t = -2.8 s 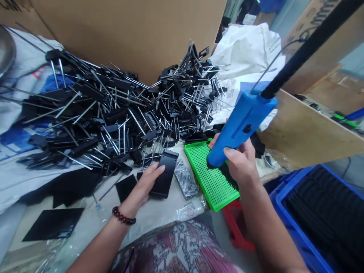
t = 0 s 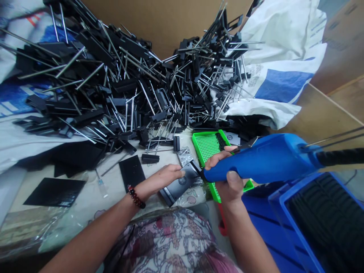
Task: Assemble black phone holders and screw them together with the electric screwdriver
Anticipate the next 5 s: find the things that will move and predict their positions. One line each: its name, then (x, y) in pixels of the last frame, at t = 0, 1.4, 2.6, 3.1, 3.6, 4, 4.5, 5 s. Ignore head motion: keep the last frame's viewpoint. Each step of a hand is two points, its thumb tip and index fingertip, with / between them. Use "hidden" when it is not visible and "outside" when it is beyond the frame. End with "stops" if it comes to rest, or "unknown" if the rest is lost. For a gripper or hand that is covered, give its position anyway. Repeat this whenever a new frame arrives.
blue electric screwdriver: (263, 161) (270, 157) (248, 147) (265, 150) (284, 152) (272, 158) (277, 162) (317, 165)
assembled black phone holder: (180, 183) (181, 186) (181, 185) (180, 187) (181, 168) stops
left hand: (189, 173)/(184, 179) (190, 178)/(184, 183) (188, 177)/(181, 182) (190, 178)/(185, 181) (180, 168)/(176, 164) (177, 168)/(175, 166) (177, 172)/(175, 173) (179, 172)/(177, 171)
right hand: (228, 171)/(227, 150) (244, 164)/(247, 151) (215, 159)/(215, 141) unknown

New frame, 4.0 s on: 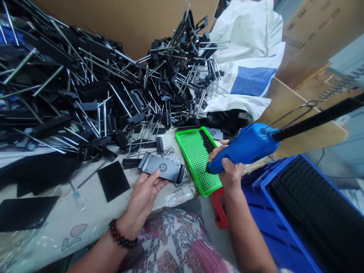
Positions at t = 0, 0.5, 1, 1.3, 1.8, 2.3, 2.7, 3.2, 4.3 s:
blue electric screwdriver: (245, 147) (249, 151) (278, 148) (241, 137) (227, 136) (210, 138) (245, 136) (240, 143) (237, 146)
left hand: (161, 169)/(159, 167) (162, 173)/(159, 174) (164, 172)/(161, 172) (163, 172)/(160, 174) (164, 171)/(160, 173) (165, 170)/(162, 173) stops
right hand: (222, 158)/(224, 143) (225, 159)/(226, 146) (235, 158)/(234, 138) (202, 153)/(204, 133) (191, 150)/(195, 134) (179, 157)/(180, 138) (221, 147)/(221, 133) (218, 152)/(220, 139) (198, 169)/(195, 145)

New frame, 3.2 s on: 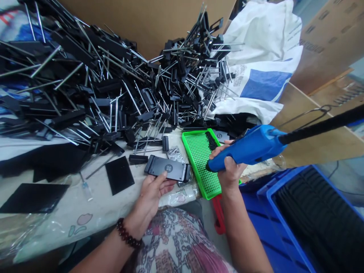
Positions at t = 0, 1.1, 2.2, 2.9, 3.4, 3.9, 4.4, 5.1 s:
blue electric screwdriver: (247, 149) (222, 158) (200, 185) hidden hidden hidden hidden (152, 71)
assembled black phone holder: (168, 168) (163, 170) (160, 171) hidden hidden outside outside outside
black ribbed plastic plate: (34, 199) (34, 199) (34, 199) (34, 199) (34, 199) (34, 199) (57, 187) (130, 165)
left hand: (168, 173)/(165, 174) (169, 171)/(167, 173) (171, 170)/(170, 171) outside outside (4, 245)/(4, 215) (2, 240)/(1, 212) (25, 176)/(18, 160)
right hand: (224, 156)/(228, 143) (205, 171)/(202, 147) (199, 191)/(187, 168) unknown

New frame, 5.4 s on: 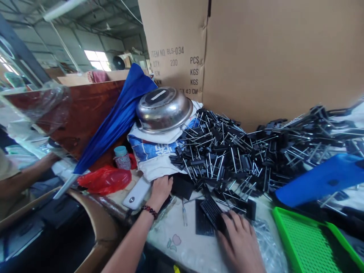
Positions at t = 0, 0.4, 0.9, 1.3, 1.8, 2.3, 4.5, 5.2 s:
black ribbed plastic plate: (169, 183) (166, 183) (175, 200) (210, 221) (213, 222) (211, 222) (206, 250) (206, 252)
black clamp with metal rods: (250, 209) (250, 209) (250, 209) (250, 209) (251, 210) (255, 221) outside outside
left hand: (170, 179)/(169, 178) (165, 187)/(169, 182) (171, 204)/(172, 200) (208, 216)/(207, 210) (217, 216)/(216, 215) (210, 212)/(214, 213) (208, 223)/(221, 247) (216, 242)/(222, 245)
right hand: (222, 229)/(222, 215) (223, 229)/(222, 216) (212, 232)/(209, 212) (217, 227)/(212, 225) (252, 220)/(250, 206) (248, 217)/(251, 211) (216, 219)/(208, 215) (219, 227)/(210, 213)

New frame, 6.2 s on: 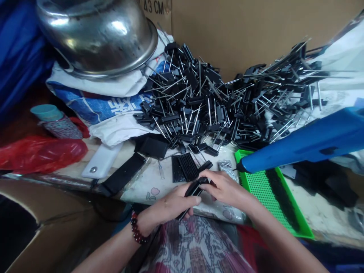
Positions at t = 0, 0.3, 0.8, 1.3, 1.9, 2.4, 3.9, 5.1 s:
black ribbed plastic plate: (192, 195) (194, 193) (193, 192) (186, 197) (185, 200) (187, 201) (180, 202) hidden
black clamp with metal rods: (182, 214) (181, 214) (178, 214) (176, 214) (175, 215) (178, 218) (167, 223) hidden
left hand: (199, 198)/(201, 196) (200, 200)/(203, 197) (195, 197)/(199, 198) (196, 196)/(196, 197) (195, 198)/(197, 198) (198, 196)/(199, 196) (184, 196)/(190, 193) unknown
right hand: (201, 184)/(198, 184) (202, 188)/(199, 187) (198, 189)/(195, 185) (202, 190)/(191, 175) (202, 193)/(194, 186) (200, 190)/(192, 176) (195, 174)/(192, 180) (205, 145)/(202, 138)

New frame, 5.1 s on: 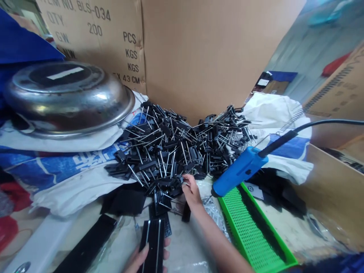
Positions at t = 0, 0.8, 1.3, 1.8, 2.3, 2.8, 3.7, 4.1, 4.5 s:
black ribbed plastic plate: hidden hidden hidden (132, 256) (142, 257) (160, 261) (161, 270) (160, 269) outside
black clamp with metal rods: hidden hidden hidden hidden (167, 223) (169, 214) (169, 224) (167, 225) (173, 232)

